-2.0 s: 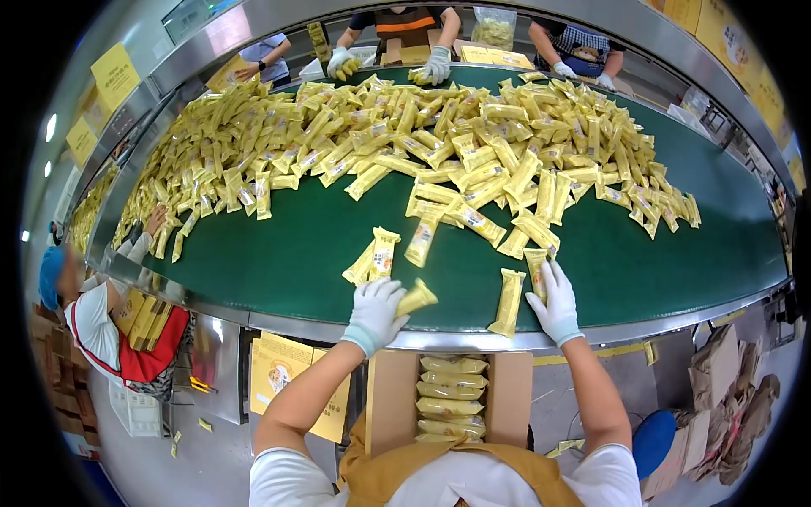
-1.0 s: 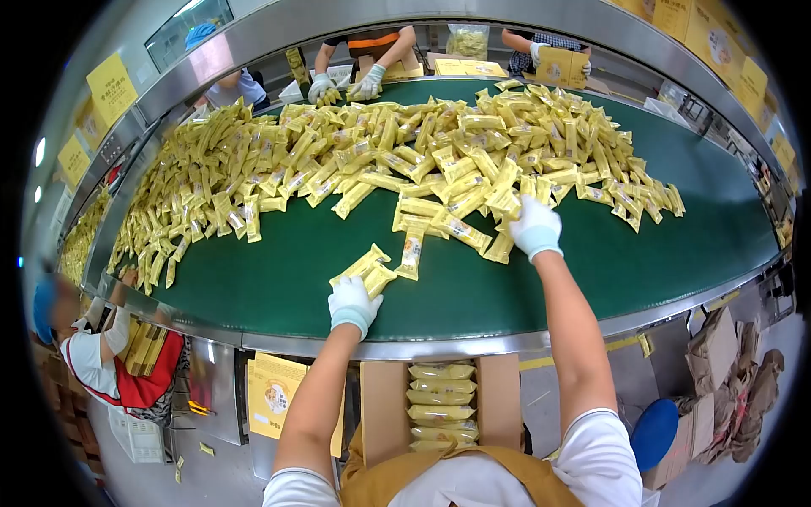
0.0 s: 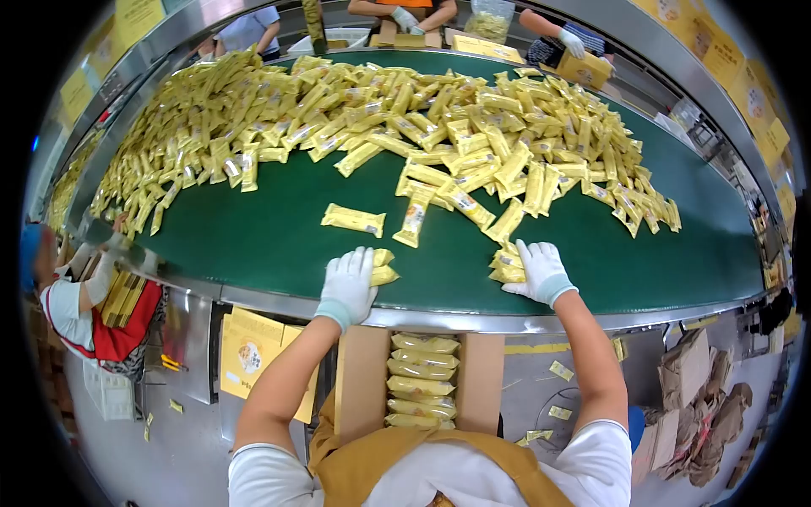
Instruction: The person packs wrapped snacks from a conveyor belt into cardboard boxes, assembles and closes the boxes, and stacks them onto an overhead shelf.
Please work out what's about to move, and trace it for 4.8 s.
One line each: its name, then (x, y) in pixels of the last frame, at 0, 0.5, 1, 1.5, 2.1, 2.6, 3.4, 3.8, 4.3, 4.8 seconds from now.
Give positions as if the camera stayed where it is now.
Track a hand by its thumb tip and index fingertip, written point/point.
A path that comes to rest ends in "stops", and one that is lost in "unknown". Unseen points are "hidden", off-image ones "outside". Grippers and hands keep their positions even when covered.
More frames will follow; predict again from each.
yellow cardboard box: (421, 383) (421, 383) (421, 383) (410, 382) (432, 345) (367, 140) outside hidden hidden hidden
yellow cardboard box: hidden hidden hidden hidden (310, 445) (310, 445) (310, 445) (380, 384) (363, 437) (413, 461)
bunch of yellow wrapped snacks: (374, 267) (360, 258) (420, 372) (408, 370) (459, 329) (434, 109) hidden hidden hidden hidden
bunch of yellow wrapped snacks: (512, 265) (417, 399) (400, 427) (408, 423) (405, 372) (269, 159) hidden hidden hidden hidden
left hand: (375, 287)/(367, 248) (369, 277)/(346, 231) (416, 396)/(437, 362) (435, 440)/(432, 380) (389, 397)/(380, 362) (296, 238)/(304, 171) (361, 4)/outside (337, 343)/(310, 324) (268, 367)/(307, 353) (328, 474)/(361, 468)
right hand: (508, 288)/(521, 240) (429, 415)/(422, 365) (406, 443)/(405, 413) (422, 342)/(446, 331) (501, 326)/(505, 323) (611, 232)/(578, 199) outside (458, 364)/(482, 348) (496, 386)/(519, 353) (511, 391)/(527, 368)

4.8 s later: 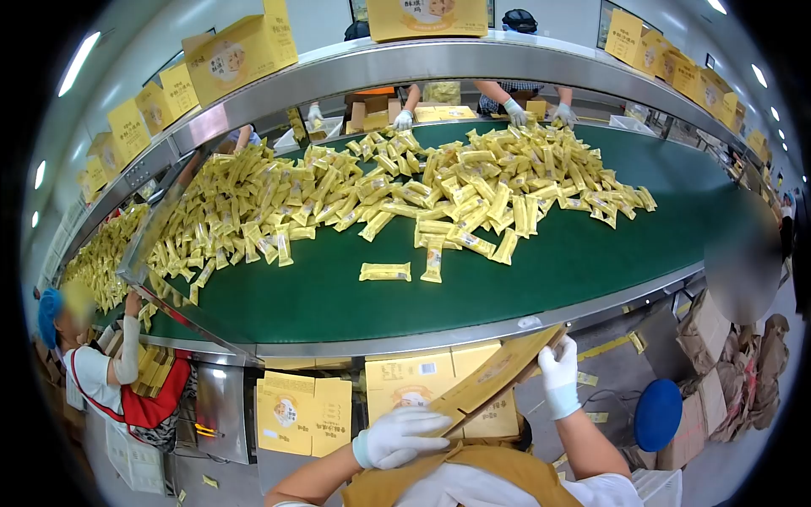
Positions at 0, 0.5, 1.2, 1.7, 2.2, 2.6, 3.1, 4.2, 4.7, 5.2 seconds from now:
yellow cardboard box: (488, 384) (417, 389) (434, 377) (457, 378) (427, 394) (424, 388) (403, 393) stops
bunch of yellow wrapped snacks: hidden hidden hidden hidden hidden hidden hidden (342, 303) (354, 312) (362, 295)
bunch of yellow wrapped snacks: hidden hidden hidden hidden hidden hidden hidden (465, 306) (475, 278) (469, 243)
left hand: (417, 449)/(443, 441) (427, 412)/(407, 410) (442, 425)/(446, 363) (395, 378)/(422, 372) (403, 382)/(396, 385) (379, 389)/(368, 371) (338, 267)/(330, 249) (376, 315)/(375, 291) (340, 317)/(349, 305) (358, 308)/(357, 291)
right hand: (543, 348)/(550, 332) (456, 394)/(469, 379) (447, 380)/(473, 327) (510, 358)/(530, 320) (449, 383)/(464, 336) (466, 375)/(473, 353) (537, 195)/(533, 198) (444, 275)/(450, 260) (479, 295)/(488, 268) (468, 251)/(481, 242)

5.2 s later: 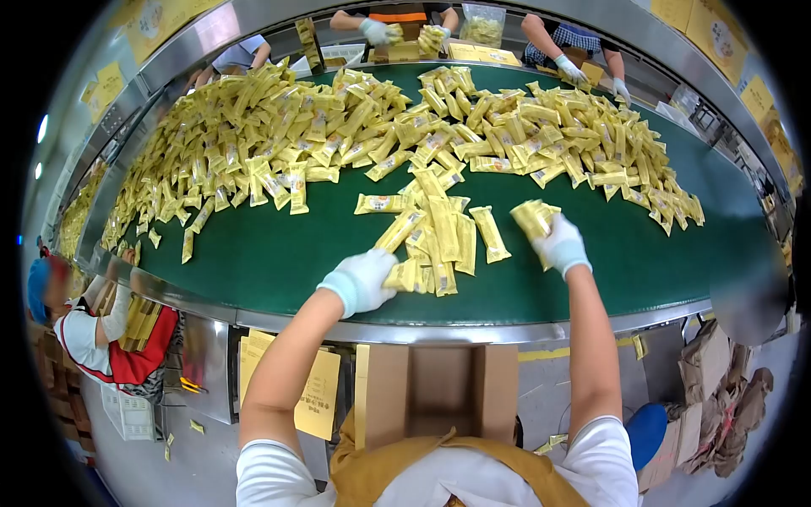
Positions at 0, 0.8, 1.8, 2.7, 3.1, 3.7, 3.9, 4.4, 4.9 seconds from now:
bunch of yellow wrapped snacks: (399, 275) (390, 287) (379, 259) (386, 357) (425, 375) (420, 369) (401, 368) stops
bunch of yellow wrapped snacks: (537, 226) (534, 252) (511, 272) (407, 408) stops
bunch of yellow wrapped snacks: hidden hidden hidden hidden hidden hidden hidden (390, 262) (358, 263)
bunch of yellow wrapped snacks: hidden hidden hidden hidden hidden hidden hidden (455, 261) (488, 299)
left hand: (392, 292)/(393, 269) (389, 320)/(389, 266) (390, 281)/(369, 243) (388, 415)/(404, 318) (421, 388)/(432, 350) (417, 404)/(426, 363) (418, 302)/(431, 296) (403, 273)/(403, 256) (349, 286)/(347, 250)
right hand: (534, 235)/(549, 227) (531, 279)/(556, 233) (502, 304)/(523, 262) (419, 427)/(400, 395) (408, 427)/(399, 415) (424, 444)/(406, 429) (448, 287)/(466, 256) (471, 293)/(457, 253) (509, 330)/(517, 290)

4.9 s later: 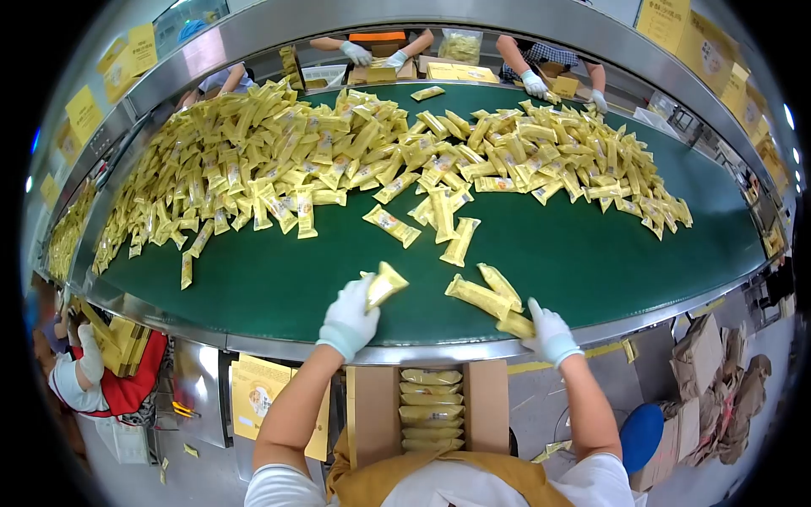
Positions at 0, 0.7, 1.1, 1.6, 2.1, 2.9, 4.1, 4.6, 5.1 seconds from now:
bunch of yellow wrapped snacks: (381, 286) (393, 220) (397, 241) (388, 258) (310, 210) (354, 259) (408, 400) (386, 390) (386, 390)
bunch of yellow wrapped snacks: (504, 314) (492, 274) (487, 289) (471, 248) (422, 240) (457, 285) (396, 446) (400, 429) (400, 429)
left hand: (373, 310)/(369, 275) (384, 226)/(391, 209) (387, 251)/(392, 228) (383, 285)/(383, 236) (327, 208)/(301, 203) (365, 285)/(340, 234) (402, 419)/(408, 371) (328, 347)/(351, 346) (320, 217)/(302, 202)
right hand: (526, 342)/(532, 304) (494, 285)/(506, 272) (497, 297)/(502, 279) (460, 267)/(474, 245) (409, 257)/(428, 227) (447, 312)/(476, 261) (410, 452)/(396, 437) (453, 304)/(439, 299) (404, 231)/(419, 207)

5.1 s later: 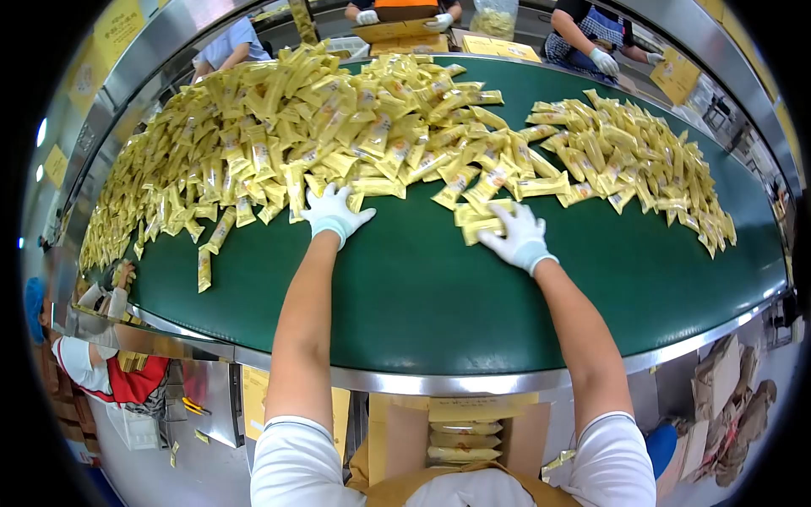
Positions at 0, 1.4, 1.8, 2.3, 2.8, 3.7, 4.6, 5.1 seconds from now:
yellow cardboard box: (464, 441) (464, 441) (464, 441) (464, 441) (464, 441) (436, 459) hidden hidden
bunch of yellow wrapped snacks: (340, 198) (404, 274) (384, 316) (384, 324) (412, 444) (440, 468) (570, 149) hidden
bunch of yellow wrapped snacks: (484, 222) (457, 220) (477, 308) (486, 313) outside outside (212, 212) hidden
left hand: (372, 213)/(348, 193) (398, 300)/(386, 281) (401, 340)/(381, 298) (383, 344)/(375, 302) (415, 483)/(397, 407) (455, 503)/(456, 458) (240, 301)/(284, 224) outside
right hand: (479, 238)/(494, 208) (467, 237)/(475, 221) (478, 333)/(495, 278) (484, 336)/(504, 275) (445, 493)/(430, 475) (457, 428)/(475, 414) (736, 394)/(710, 283) unknown

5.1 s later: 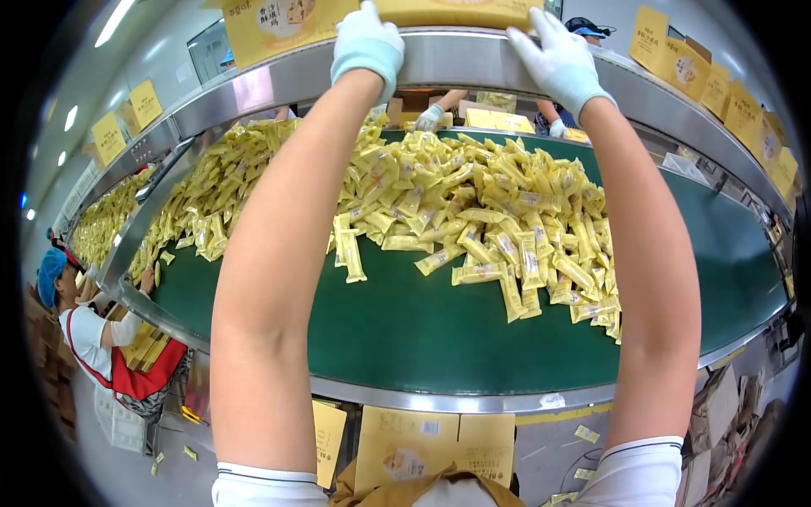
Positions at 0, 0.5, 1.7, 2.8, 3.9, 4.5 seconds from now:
yellow cardboard box: (435, 452) (435, 452) (482, 506) (413, 498) (399, 460) (400, 456)
left hand: (392, 23)/(381, 14) (368, 451)/(354, 438) outside (406, 499)/(411, 466) (363, 426)/(387, 423) (343, 442)/(339, 420)
right hand: (512, 31)/(533, 10) (523, 434)/(523, 428) (560, 470)/(581, 446) (440, 487)/(505, 440) (423, 483)/(444, 440) (442, 460)/(448, 438)

